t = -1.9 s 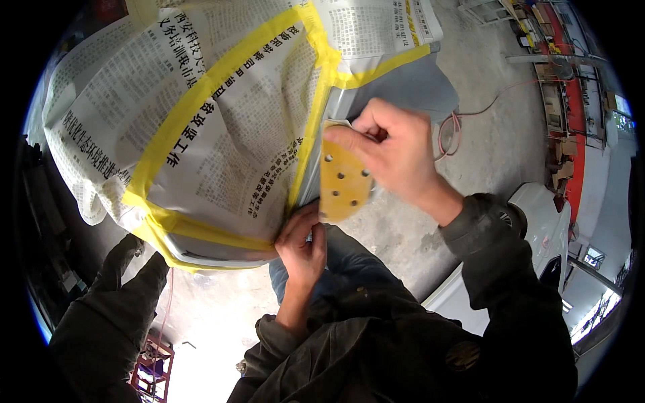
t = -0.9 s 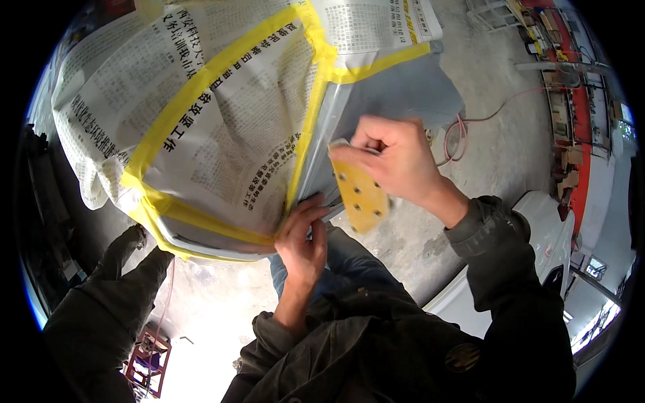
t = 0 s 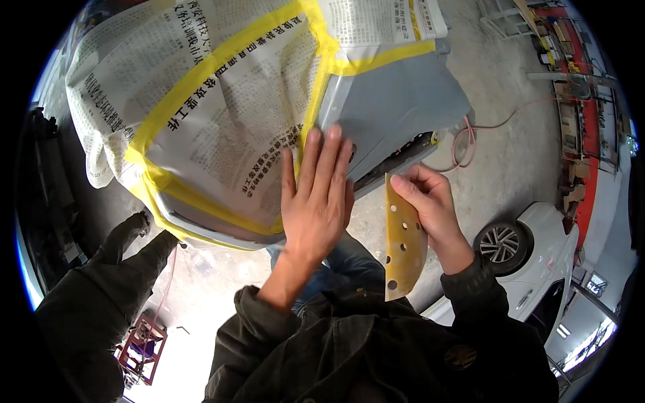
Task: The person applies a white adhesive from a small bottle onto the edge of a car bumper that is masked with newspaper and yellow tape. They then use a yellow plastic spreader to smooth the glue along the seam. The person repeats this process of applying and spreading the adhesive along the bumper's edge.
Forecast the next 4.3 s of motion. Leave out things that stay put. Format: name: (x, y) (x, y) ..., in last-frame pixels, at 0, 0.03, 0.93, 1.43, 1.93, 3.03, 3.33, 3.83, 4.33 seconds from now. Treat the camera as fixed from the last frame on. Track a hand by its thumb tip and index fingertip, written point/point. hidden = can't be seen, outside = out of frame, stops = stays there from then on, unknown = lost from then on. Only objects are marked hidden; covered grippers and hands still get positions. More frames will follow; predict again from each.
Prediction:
folded yellow perforated sanding disc (spreader): (403, 240) (405, 242) (376, 221) (376, 210) (363, 156) (368, 152) (371, 143) (376, 124) (375, 134)
small white glue bottle: hidden hidden hidden hidden hidden hidden (158, 337) (180, 338) (200, 336)
left hand: (348, 190)/(350, 146) (352, 204)/(355, 162) (365, 222)/(364, 223) (358, 214)/(351, 213) (323, 183)/(315, 181) (315, 232)/(310, 225) (223, 320)/(205, 313) (183, 339)/(159, 343) (207, 345)/(194, 334)
right hand: (392, 182)/(394, 187) (389, 185)/(390, 186) (370, 198)/(371, 186) (366, 172)/(367, 167) (347, 108)/(357, 105) (350, 103)/(362, 105) (353, 92)/(369, 103) (359, 76)/(372, 85) (360, 87)/(371, 93)

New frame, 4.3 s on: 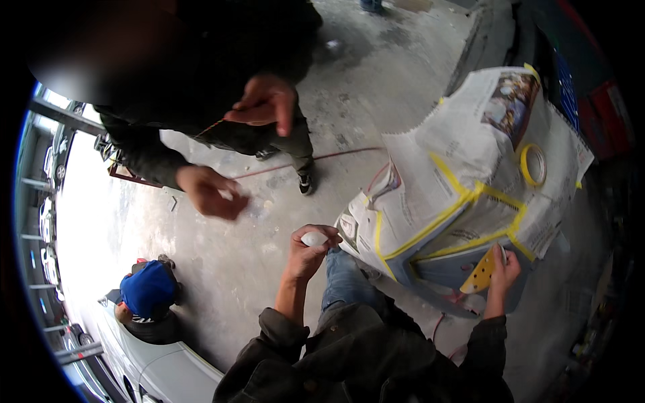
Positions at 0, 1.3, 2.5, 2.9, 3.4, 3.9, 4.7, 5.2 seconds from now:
folded yellow perforated sanding disc (spreader): (481, 272) (482, 271) (486, 273) (480, 270) (480, 272) (480, 303) (480, 267) (472, 258)
small white glue bottle: (313, 239) (451, 267) (450, 267) (449, 269) (449, 269) (475, 269) (434, 289) (416, 293)
left hand: (325, 248)/(323, 234) (452, 276)/(458, 268) (454, 276)/(456, 269) (452, 278)/(453, 270) (452, 278)/(453, 270) (470, 278)/(473, 269) (436, 290)/(440, 286) (414, 295)/(423, 292)
right hand: (498, 248)/(497, 255) (494, 247)/(493, 257) (499, 245)/(497, 257) (499, 246)/(498, 256) (496, 245)/(495, 256) (493, 278)/(490, 286) (502, 250)/(501, 259) (497, 250)/(496, 260)

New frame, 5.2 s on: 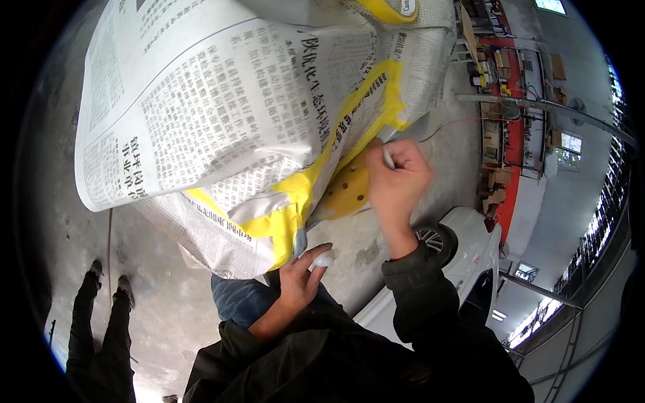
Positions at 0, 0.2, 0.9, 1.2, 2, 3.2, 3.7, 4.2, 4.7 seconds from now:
folded yellow perforated sanding disc (spreader): (349, 186) (354, 179) (363, 207) (373, 185) (375, 177) (409, 259) (409, 247) (402, 250) (400, 253)
small white glue bottle: (324, 259) (322, 260) (320, 256) (320, 251) (324, 245) (388, 227) (417, 213) (405, 220) (401, 226)
left hand: (325, 264)/(329, 251) (323, 265)/(327, 252) (324, 258)/(324, 246) (323, 254)/(323, 241) (327, 247)/(324, 235) (383, 239)/(381, 225) (379, 184)/(385, 156) (364, 183)/(378, 168) (359, 176)/(367, 167)
right hand: (372, 144)/(384, 161) (374, 141)/(386, 159) (368, 150)/(378, 164) (378, 134)/(388, 151) (379, 134)/(389, 150) (384, 237)/(381, 217) (406, 222)/(407, 213) (399, 229)/(396, 220) (395, 234)/(392, 226)

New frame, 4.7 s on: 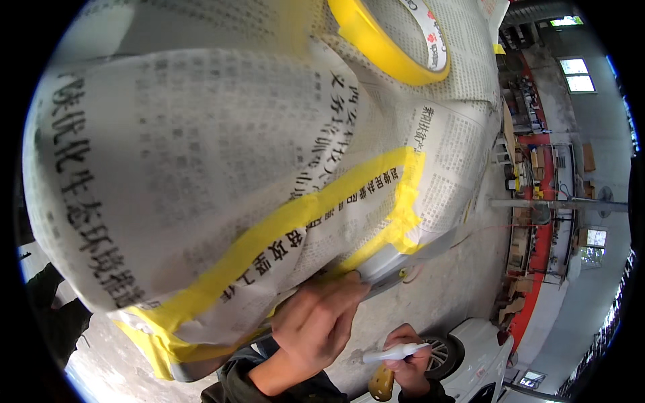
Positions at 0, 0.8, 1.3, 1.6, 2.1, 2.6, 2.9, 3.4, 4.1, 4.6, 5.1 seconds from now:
folded yellow perforated sanding disc (spreader): (382, 382) (376, 385) (364, 392) (358, 395) (364, 378) (334, 382) (340, 377) (429, 321) (429, 283) stops
small white glue bottle: (393, 353) (386, 364) (376, 373) (364, 376) (374, 355) (348, 348) (376, 343) (466, 281) (460, 243) (462, 244) (464, 247)
left hand: (350, 295)/(359, 289) (340, 307)/(359, 294) (322, 313)/(340, 301) (324, 312)/(344, 297) (325, 319)/(336, 310) (335, 385)/(324, 351) (334, 398)/(330, 364) (314, 344)/(316, 334) (303, 320)/(322, 313) (309, 325)/(324, 315) (311, 327)/(327, 314)
right hand: (383, 361)/(383, 350) (376, 373)/(376, 360) (364, 382)/(363, 368) (356, 385)/(355, 373) (359, 365)/(362, 349) (335, 358)/(338, 342) (365, 353)/(364, 337) (467, 281)/(458, 273) (461, 244)/(452, 237) stops

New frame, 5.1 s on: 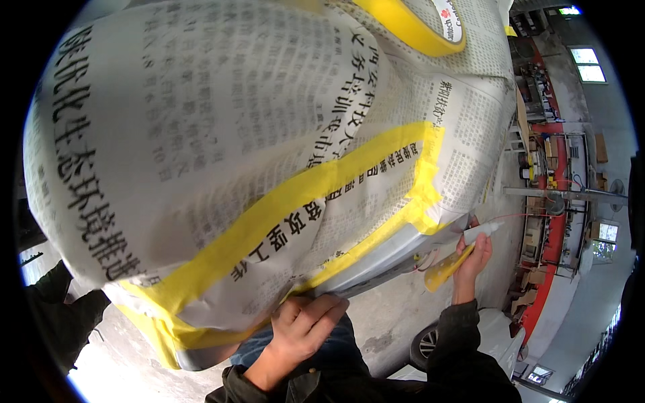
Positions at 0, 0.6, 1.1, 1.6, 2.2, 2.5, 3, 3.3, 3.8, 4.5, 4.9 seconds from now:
folded yellow perforated sanding disc (spreader): (447, 267) (448, 268) (430, 318) (351, 368) (304, 365) (297, 365) (299, 365) (301, 365) (301, 365) (293, 363) (290, 363)
small white glue bottle: (480, 233) (480, 235) (474, 283) (375, 345) (359, 303) (361, 297) (363, 301) (361, 300) (350, 294) (341, 286) (341, 285)
left hand: (327, 313)/(343, 300) (368, 290)/(368, 285) (338, 332)/(338, 323) (336, 374)/(336, 361) (291, 373)/(289, 363) (283, 371)/(281, 361) (285, 372)/(285, 362) (288, 373)/(287, 363) (287, 373)/(285, 362) (280, 371)/(279, 361) (278, 371)/(278, 360)
right hand: (481, 233)/(471, 225) (482, 236)/(472, 227) (473, 286)/(465, 277) (377, 352)/(378, 335) (360, 314)/(352, 305) (361, 306)/(351, 301) (364, 307)/(351, 304) (360, 308)/(350, 304) (348, 303)/(341, 298) (344, 293)/(331, 297) (344, 291)/(330, 294)

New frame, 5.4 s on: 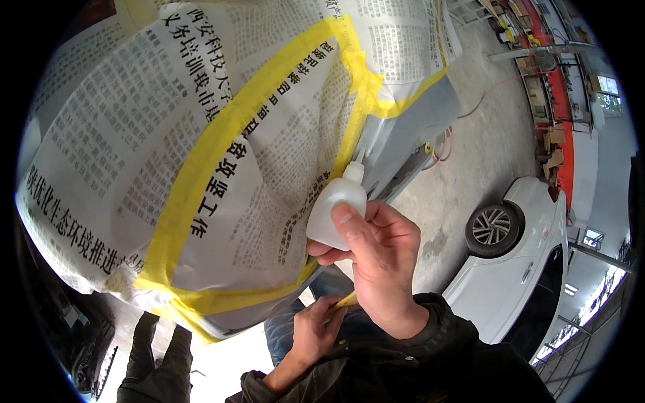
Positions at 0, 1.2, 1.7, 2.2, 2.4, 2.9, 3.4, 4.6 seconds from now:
folded yellow perforated sanding disc (spreader): (347, 300) (347, 300) (347, 299) (349, 297) (350, 298) (357, 296) (412, 290) (438, 321)
small white glue bottle: (338, 209) (338, 203) (339, 204) (344, 212) (347, 213) (413, 236) (390, 258) (448, 310)
left hand: (343, 311)/(338, 303) (341, 311)/(337, 301) (342, 310)/(338, 300) (343, 309)/(338, 300) (344, 309)/(340, 300) (354, 308)/(349, 296) (397, 310)/(407, 291) (430, 335)/(448, 322)
right hand: (343, 209)/(333, 217) (342, 203)/(335, 216) (339, 206)/(336, 218) (345, 214)/(340, 224) (350, 219)/(344, 225) (412, 249)/(403, 236) (392, 270)/(394, 255) (443, 295)/(435, 283)

